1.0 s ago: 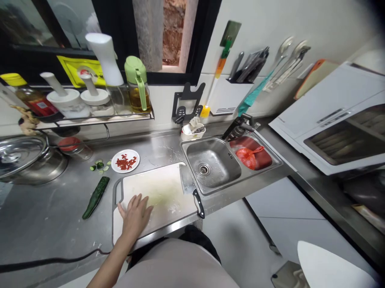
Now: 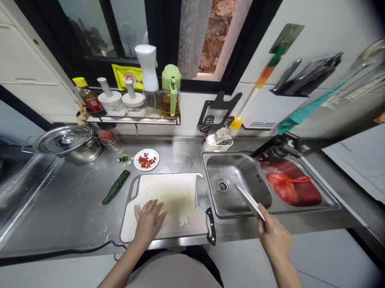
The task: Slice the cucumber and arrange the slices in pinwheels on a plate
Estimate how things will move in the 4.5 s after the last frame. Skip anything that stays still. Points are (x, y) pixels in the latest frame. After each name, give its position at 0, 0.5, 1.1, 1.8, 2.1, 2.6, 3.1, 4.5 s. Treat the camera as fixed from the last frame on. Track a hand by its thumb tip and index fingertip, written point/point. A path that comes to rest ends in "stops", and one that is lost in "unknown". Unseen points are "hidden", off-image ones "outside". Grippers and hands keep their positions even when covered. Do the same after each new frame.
white square plate: (250, 202) (230, 185) (186, 163) (178, 160) stops
left hand: (162, 211)/(164, 204) (183, 200)/(183, 195) (174, 173)/(170, 173) (166, 170)/(165, 168) (165, 171)/(165, 169) (165, 171)/(165, 170) (165, 169)/(162, 167) (124, 181)/(119, 175)
right hand: (261, 215)/(259, 204) (239, 190)/(240, 191) (196, 165)/(198, 162) (190, 165)/(191, 163) (190, 165)/(191, 163) (190, 166)/(192, 163) (191, 164)/(195, 158) (205, 209)/(209, 198)

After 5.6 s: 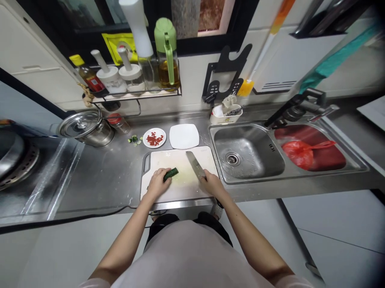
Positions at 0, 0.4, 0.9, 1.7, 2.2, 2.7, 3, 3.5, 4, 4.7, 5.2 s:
dark green cucumber: (164, 178) (164, 178) (164, 178) (164, 175) (164, 176) (164, 176) (163, 176) (163, 176) (163, 177) (160, 181) (156, 181)
black-handled kitchen knife: (200, 171) (192, 170) (188, 170) (181, 171) (179, 169) (181, 172) (181, 173) (180, 172) (176, 167) (180, 173) (180, 171)
right hand: (202, 177)/(202, 176) (197, 177)/(195, 175) (193, 175)/(193, 175) (186, 177)/(186, 175) (185, 176)/(184, 174) (187, 179)/(186, 178) (187, 180)/(185, 179) (186, 178)/(183, 177) (181, 174)/(179, 173) (187, 180)/(185, 179) (185, 178)/(184, 177)

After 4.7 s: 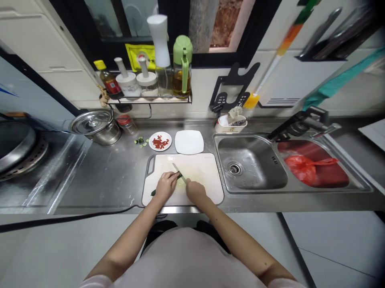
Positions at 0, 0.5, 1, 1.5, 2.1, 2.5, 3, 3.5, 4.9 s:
black-handled kitchen knife: (183, 178) (183, 176) (180, 172) (185, 178) (196, 177) (201, 180) (202, 181) (200, 178) (202, 176)
thin cucumber slice: hidden hidden hidden hidden (192, 171) (193, 170) (192, 174) hidden (159, 157)
left hand: (176, 178)/(180, 174) (176, 177)/(180, 173) (176, 177)/(180, 173) (176, 178)/(180, 173) (181, 173)/(181, 170) (191, 173)/(192, 169) (193, 181)/(191, 177) (188, 173)/(186, 175) (158, 157)/(158, 158)
right hand: (190, 185)/(187, 184) (188, 183)/(187, 182) (186, 179)/(185, 178) (191, 184)/(190, 183) (202, 184)/(201, 181) (203, 186)/(203, 178) (204, 185)/(203, 178) (205, 185)/(205, 178) (206, 183)/(206, 178)

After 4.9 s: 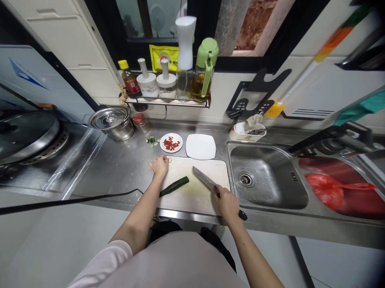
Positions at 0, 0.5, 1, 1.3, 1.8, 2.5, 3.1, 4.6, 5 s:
black-handled kitchen knife: (211, 185) (210, 183) (203, 182) (199, 182) (195, 185) (193, 185) (194, 187) (189, 180) (188, 178)
left hand: (167, 158)/(167, 160) (168, 164)/(169, 164) (183, 181)/(184, 179) (184, 182)/(186, 178) (185, 185)/(188, 181) stops
right hand: (215, 193)/(216, 187) (215, 191)/(214, 187) (207, 188)/(206, 186) (202, 188)/(202, 189) (200, 191)/(199, 192) (199, 193)/(198, 192) (201, 197)/(199, 196) (196, 189)/(193, 189) (193, 186)/(191, 186)

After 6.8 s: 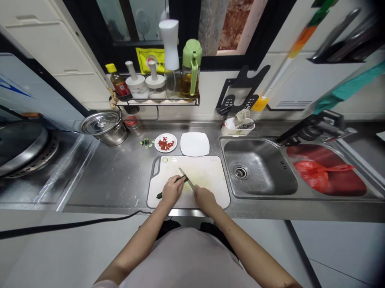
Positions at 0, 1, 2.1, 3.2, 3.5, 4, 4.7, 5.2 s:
black-handled kitchen knife: (191, 183) (194, 180) (200, 183) (203, 178) stops
thin cucumber slice: hidden (192, 177) (192, 175) (167, 161) stops
left hand: (183, 182)/(186, 178) (180, 178)/(181, 175) (192, 183)/(191, 177) (165, 160)/(166, 162) (166, 158)/(167, 160) (165, 159)/(166, 159) (166, 158)/(166, 161) (159, 157)/(158, 155)
right hand: (197, 191)/(196, 191) (201, 185)/(199, 185) (202, 185)/(200, 179) (209, 185)/(207, 180) (208, 184)/(206, 179) (206, 182)/(205, 178) stops

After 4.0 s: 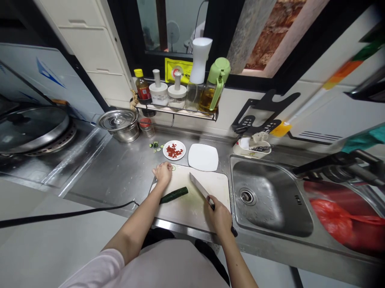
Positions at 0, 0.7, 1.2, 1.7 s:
left hand: (171, 166)/(171, 167) (172, 166)/(171, 168) (164, 163)/(164, 161) (173, 184)/(174, 183)

